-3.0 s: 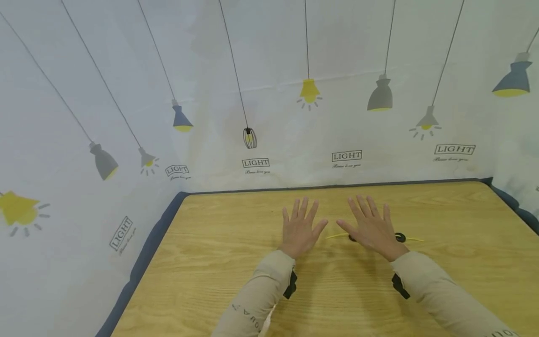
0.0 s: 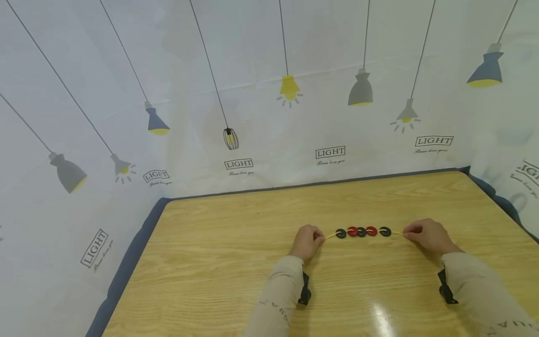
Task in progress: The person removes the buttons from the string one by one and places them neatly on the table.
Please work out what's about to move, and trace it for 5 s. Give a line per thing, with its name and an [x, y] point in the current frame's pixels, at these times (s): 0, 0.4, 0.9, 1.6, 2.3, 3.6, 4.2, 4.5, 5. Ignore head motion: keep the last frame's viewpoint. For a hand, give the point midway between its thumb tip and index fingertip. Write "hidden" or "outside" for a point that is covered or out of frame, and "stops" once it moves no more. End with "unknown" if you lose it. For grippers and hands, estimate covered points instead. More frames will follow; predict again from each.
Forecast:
yellow string with buttons: [361, 230] [360, 231] [357, 232] [329, 239] [307, 240] stops
black button: [341, 233] [338, 235] [335, 236] [305, 241] [285, 243] stops
red button: [352, 231] [351, 232] [348, 233] [319, 241] [297, 243] stops
left hand: [322, 235] [318, 233] [315, 235] [286, 236] [268, 240] [280, 234] [281, 237] stops
right hand: [398, 231] [398, 231] [393, 231] [369, 234] [345, 234] [329, 223] [295, 229] [289, 233] [287, 237]

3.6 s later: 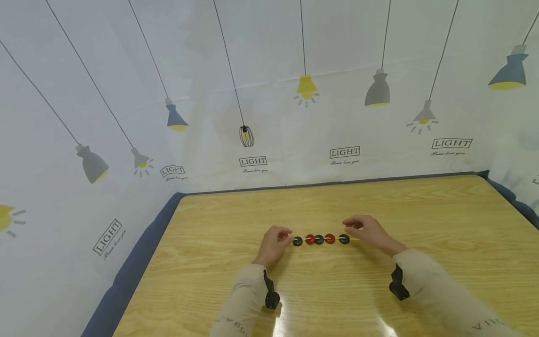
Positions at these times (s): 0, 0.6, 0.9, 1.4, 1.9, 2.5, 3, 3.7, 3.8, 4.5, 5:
black button: [297, 242] [297, 242] [298, 242] [298, 241] [296, 241] [298, 238] [299, 238] [304, 234] stops
right hand: [342, 222] [308, 227] [302, 231] [300, 235] [299, 236] [300, 236] [303, 234] [306, 230] stops

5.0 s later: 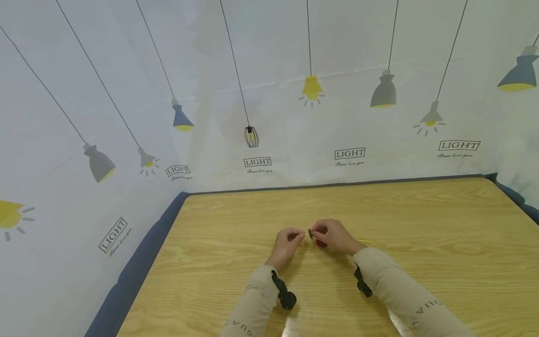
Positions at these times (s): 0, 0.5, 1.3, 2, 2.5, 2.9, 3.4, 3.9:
black button: [311, 234] [312, 234] [314, 233] [304, 233] [289, 233] [280, 231] [276, 237] [277, 239]
left hand: [303, 231] [308, 230] [314, 229] [305, 230] [292, 231] [283, 229] [279, 233] [279, 235]
right hand: [309, 231] [311, 229] [313, 227] [318, 227] stops

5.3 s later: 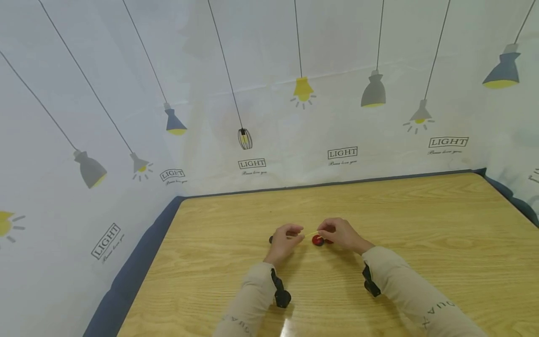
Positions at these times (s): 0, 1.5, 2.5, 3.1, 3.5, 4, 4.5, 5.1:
left hand: [302, 228] [307, 229] [311, 230] [312, 232] [311, 232] [308, 232] stops

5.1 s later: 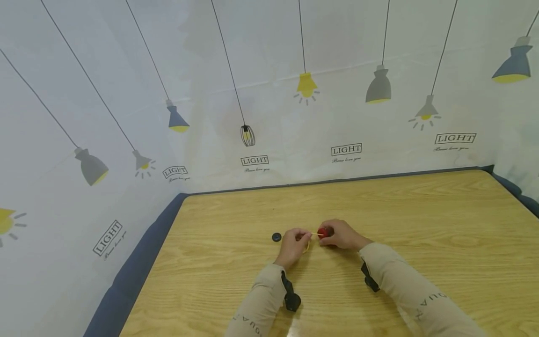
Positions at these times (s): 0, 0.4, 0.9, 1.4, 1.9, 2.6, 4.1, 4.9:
red button: [323, 233] [321, 237] [321, 234] [318, 234] [318, 237] [318, 235] [317, 233] [311, 231]

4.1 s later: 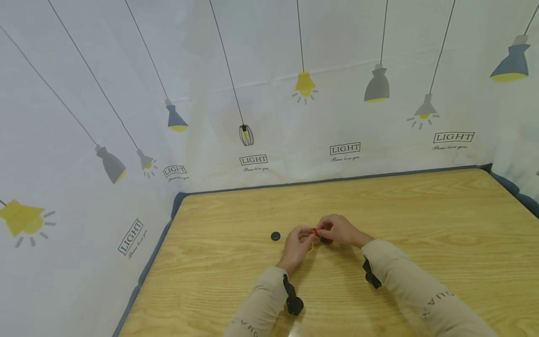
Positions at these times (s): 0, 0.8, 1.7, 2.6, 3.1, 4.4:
red button: [316, 231] [309, 230] [292, 229] [269, 229] [264, 236] hidden
left hand: [313, 229] [310, 228] [293, 226] [272, 226] [268, 232] [286, 224]

